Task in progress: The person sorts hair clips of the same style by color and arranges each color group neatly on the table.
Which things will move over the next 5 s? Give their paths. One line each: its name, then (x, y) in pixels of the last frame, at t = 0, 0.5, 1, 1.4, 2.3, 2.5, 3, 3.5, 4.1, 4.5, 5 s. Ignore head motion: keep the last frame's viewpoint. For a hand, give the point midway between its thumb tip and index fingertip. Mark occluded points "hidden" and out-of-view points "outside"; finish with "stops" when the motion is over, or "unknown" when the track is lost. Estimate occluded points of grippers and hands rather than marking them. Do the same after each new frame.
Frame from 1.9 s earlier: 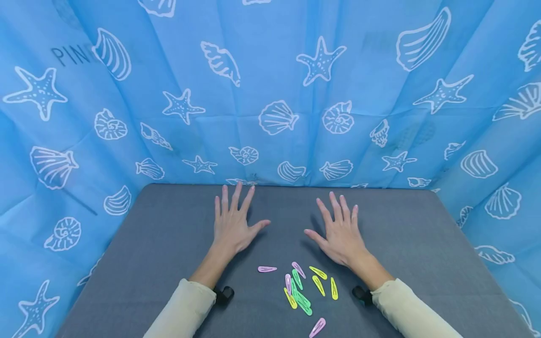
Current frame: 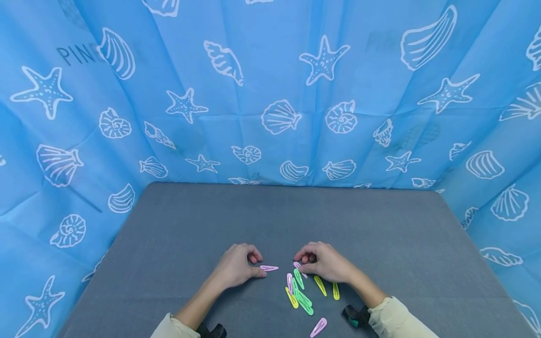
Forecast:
pink hair clip: (269, 269) (268, 270) (257, 244) (254, 213) (254, 206) stops
pink hair clip: (300, 269) (300, 269) (300, 269) (300, 269) (300, 267) (299, 266) (297, 263) (293, 250) (276, 215) (268, 207) (267, 206)
left hand: (269, 269) (268, 269) (263, 235) (260, 205) stops
right hand: (302, 266) (302, 267) (302, 267) (302, 266) (302, 265) (301, 265) (304, 265) (299, 249) (280, 211) (272, 202) (271, 202)

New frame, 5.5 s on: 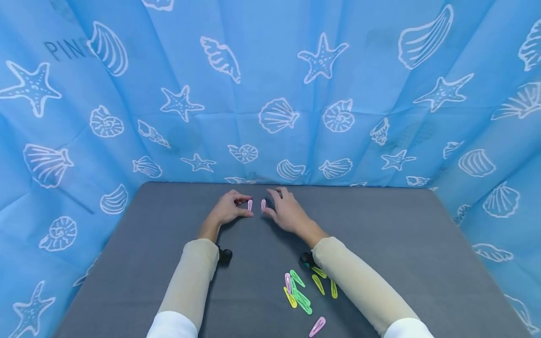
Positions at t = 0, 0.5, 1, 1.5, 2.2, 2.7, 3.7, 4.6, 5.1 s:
pink hair clip: (288, 283) (288, 283) (288, 283) (288, 283) (289, 285) (290, 288) (285, 260) (280, 211) (277, 205)
right hand: (271, 199) (272, 226) (285, 255) (290, 277) (294, 283) (294, 286) (291, 260) (283, 208) (280, 203)

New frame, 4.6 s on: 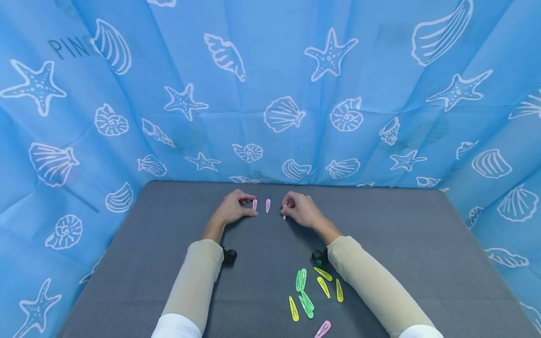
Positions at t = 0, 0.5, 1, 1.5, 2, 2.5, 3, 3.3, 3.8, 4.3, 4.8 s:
pink hair clip: (323, 330) (323, 330) (323, 330) (323, 330) (323, 330) (323, 330) (322, 335) (317, 316) (318, 285) (317, 255) (315, 256)
right hand: (288, 209) (285, 203) (288, 198) (288, 235) (303, 276) (318, 314) (327, 335) (325, 320) (324, 286) (322, 255) (322, 254)

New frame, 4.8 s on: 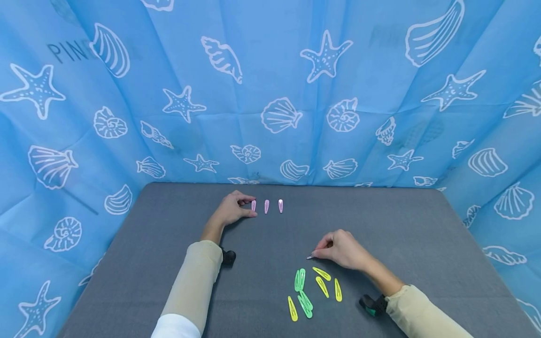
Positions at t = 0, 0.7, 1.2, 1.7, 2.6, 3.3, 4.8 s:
pink hair clip: (313, 255) (301, 217) (297, 206) stops
right hand: (321, 254) (303, 211) (298, 200) (298, 198) (311, 219) (311, 264) (307, 277)

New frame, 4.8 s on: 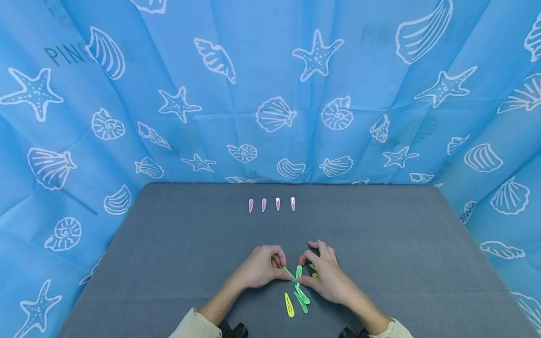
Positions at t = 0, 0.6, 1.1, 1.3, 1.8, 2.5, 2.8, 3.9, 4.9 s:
green hair clip: (289, 274) (248, 224) stops
green hair clip: (298, 274) (298, 275) (299, 275) (299, 274) (299, 275) (288, 256) (276, 240) (261, 226) (262, 225)
left hand: (293, 273) (254, 227) stops
right hand: (303, 274) (303, 275) (303, 275) (303, 274) (305, 275) (297, 254) (283, 236) (267, 218) (289, 274)

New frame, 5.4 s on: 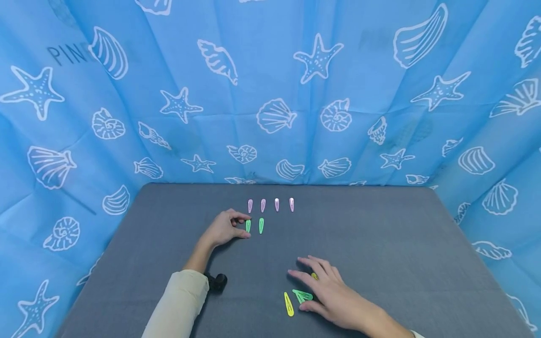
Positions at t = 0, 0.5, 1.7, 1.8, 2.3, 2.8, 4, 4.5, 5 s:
green hair clip: (301, 300) (301, 300) (295, 256) (293, 253) (296, 239) (289, 234) (277, 225) stops
right hand: (298, 290) (301, 303) (297, 255) (296, 250) (298, 236) (293, 235) (281, 218) (281, 234) (295, 266)

